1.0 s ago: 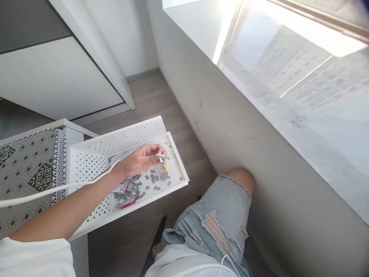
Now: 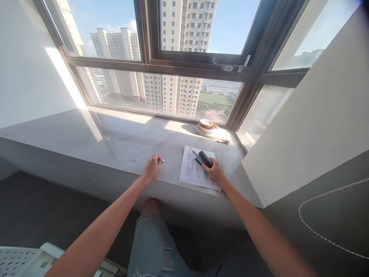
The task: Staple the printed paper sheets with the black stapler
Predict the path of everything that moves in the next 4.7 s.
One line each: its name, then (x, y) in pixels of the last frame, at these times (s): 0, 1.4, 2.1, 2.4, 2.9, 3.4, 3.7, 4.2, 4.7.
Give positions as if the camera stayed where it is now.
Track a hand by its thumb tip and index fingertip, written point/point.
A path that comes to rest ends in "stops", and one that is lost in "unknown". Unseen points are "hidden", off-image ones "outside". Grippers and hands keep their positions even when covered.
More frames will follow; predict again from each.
black stapler: (204, 159) (193, 156) (193, 155) (194, 155) (194, 156) (194, 156) (194, 157) stops
printed paper sheets: (198, 168) (198, 168) (198, 168) (189, 162) (189, 163) (189, 163) (189, 164) stops
small silver staple strips: (162, 161) hidden hidden hidden (180, 151) (180, 152) (180, 154) hidden hidden
left hand: (160, 161)/(160, 162) (170, 149)/(173, 150) (179, 146)/(180, 147) (180, 149)/(181, 147) (182, 153)/(183, 151) (184, 155)/(184, 153) (184, 156)/(184, 155) (182, 156)/(183, 156) (180, 165)/(183, 153)
right hand: (203, 164)/(206, 165) (192, 160)/(194, 159) (193, 160)/(196, 160) (193, 160)/(197, 160) (193, 160)/(197, 160) (194, 160)/(198, 160) (193, 160)/(197, 161) (194, 161)/(197, 162) (193, 163)/(197, 164)

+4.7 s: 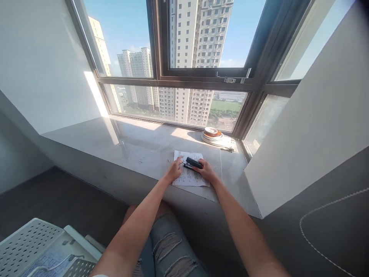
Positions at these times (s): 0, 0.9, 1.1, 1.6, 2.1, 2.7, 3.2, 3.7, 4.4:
black stapler: (193, 164) (197, 162) (197, 162) (199, 158) (218, 158) (213, 162) (212, 163) (212, 163) (209, 165)
left hand: (181, 168)/(184, 158) (180, 163)/(181, 161) (179, 156)/(178, 154) (179, 153)/(182, 150) (178, 155)/(171, 153) (199, 166)/(195, 161) (204, 171)/(200, 164) (206, 172)/(205, 168) (207, 176)/(208, 172)
right hand: (192, 167)/(197, 168) (195, 165)/(199, 166) (195, 163)/(198, 164) (197, 160)/(199, 162) (215, 159)/(218, 163) (213, 164)/(213, 159) (211, 164)/(211, 160) (213, 165)/(211, 161) (207, 160)/(205, 161)

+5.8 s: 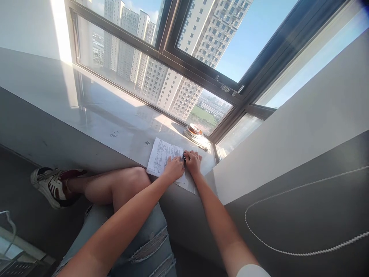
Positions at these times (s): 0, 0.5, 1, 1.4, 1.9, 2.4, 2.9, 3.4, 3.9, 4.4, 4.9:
black stapler: (186, 158) (188, 156) (192, 154) (175, 156) (177, 158) (176, 155) (175, 155) (178, 156) (181, 158) (186, 157) (184, 158)
printed paper sheets: (164, 160) (166, 161) (174, 163) stops
left hand: (184, 167)/(184, 164) (182, 166)/(183, 162) (180, 156)/(183, 157) (164, 147)/(168, 145) (163, 145)/(164, 144) unknown
right hand: (186, 154)/(184, 153) (189, 157)/(188, 150) (192, 153)/(194, 152) (174, 157)/(176, 154) (185, 159)/(180, 155) (179, 162)/(176, 154) (181, 163)/(173, 155) (183, 163)/(176, 155) (181, 159)/(185, 156) stops

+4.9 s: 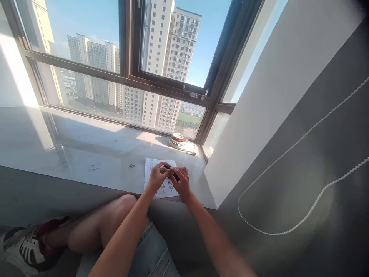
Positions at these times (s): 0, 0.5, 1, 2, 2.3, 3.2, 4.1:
small silver staple strips: (131, 165) hidden hidden hidden hidden (160, 169) (156, 170)
left hand: (173, 169)/(170, 167) (134, 162)/(136, 158) (134, 167)/(138, 168) (132, 164)/(130, 164) (154, 158)/(156, 161) (159, 169)/(162, 168) (156, 171)/(157, 166)
right hand: (170, 174)/(169, 169) (188, 166)/(189, 167) (188, 163)/(186, 165) (172, 178)/(170, 168) (172, 178)/(171, 168) stops

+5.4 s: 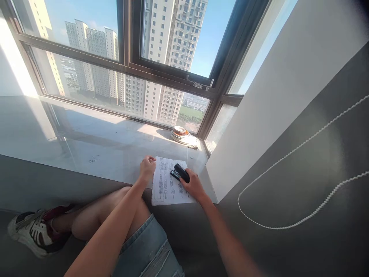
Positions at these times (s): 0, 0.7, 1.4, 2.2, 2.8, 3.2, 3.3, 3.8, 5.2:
black stapler: (180, 173) (152, 157) (152, 157) (152, 157) (152, 157) (171, 166) (171, 166) (193, 161) (189, 172)
printed paper sheets: (172, 182) (182, 178) (152, 169) (139, 170) (169, 173) (169, 172) (168, 172) (169, 174) (165, 168)
left hand: (155, 164)/(154, 160) (147, 160)/(147, 157) (148, 151)/(147, 149) (154, 150)/(150, 150) (158, 154)/(159, 163) (155, 163)/(150, 161) (155, 164)/(150, 162) (150, 163)/(153, 163) (148, 162)/(152, 159)
right hand: (180, 177)/(182, 174) (195, 157)/(195, 156) (155, 154)/(156, 149) (148, 155)/(149, 147) (170, 156)/(170, 151) (174, 166)/(175, 162) (175, 170)/(176, 165) (194, 164)/(196, 159) (195, 168)/(190, 163)

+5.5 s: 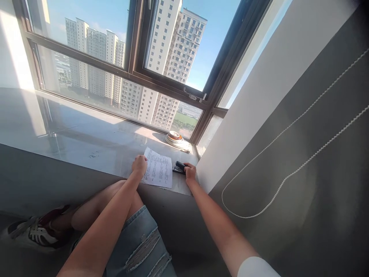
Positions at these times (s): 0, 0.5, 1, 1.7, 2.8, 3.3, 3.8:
left hand: (143, 164)/(146, 161) (146, 162)/(147, 160) (154, 167)/(152, 160) stops
right hand: (186, 169)/(181, 164) (183, 168)/(179, 162) (178, 167)/(176, 160) (176, 167)/(173, 161) (176, 169)/(172, 162) (176, 170)/(171, 163) (183, 169)/(184, 162)

